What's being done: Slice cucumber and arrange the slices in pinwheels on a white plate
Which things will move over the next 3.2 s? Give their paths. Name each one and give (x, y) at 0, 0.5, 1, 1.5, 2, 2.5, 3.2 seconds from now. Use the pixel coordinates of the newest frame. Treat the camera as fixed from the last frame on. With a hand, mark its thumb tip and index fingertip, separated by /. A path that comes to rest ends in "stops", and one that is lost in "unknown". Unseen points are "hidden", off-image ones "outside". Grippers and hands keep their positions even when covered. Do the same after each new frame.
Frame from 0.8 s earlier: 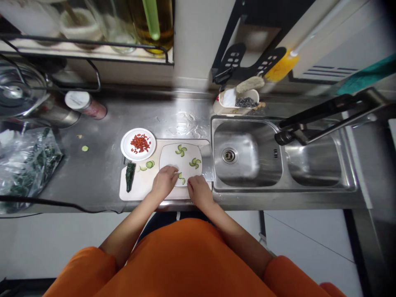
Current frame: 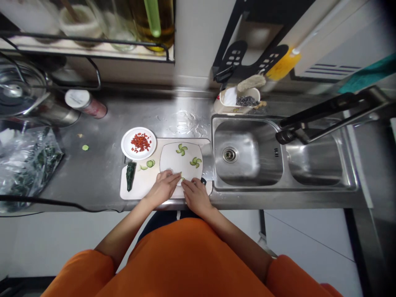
thin curved cucumber slice: (143, 167) (143, 167) hidden hidden hidden (148, 162) (151, 168)
left hand: (176, 184)/(183, 177) (177, 184)/(183, 177) (148, 168)/(147, 164) (149, 165)/(148, 164) (149, 165)/(149, 164) (147, 165)/(147, 165) (153, 170)/(150, 168)
right hand: (185, 192)/(181, 183) (185, 191)/(181, 183) (193, 185)/(189, 179) (191, 187)/(187, 181) (185, 177)/(181, 173) (185, 179)/(181, 175) (169, 169)/(164, 164)

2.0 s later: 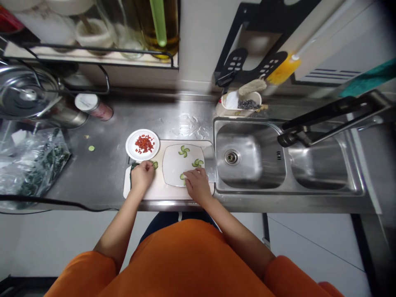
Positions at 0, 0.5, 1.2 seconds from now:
right hand: (187, 178)/(183, 174) (187, 180)/(183, 176) (171, 170)/(166, 165)

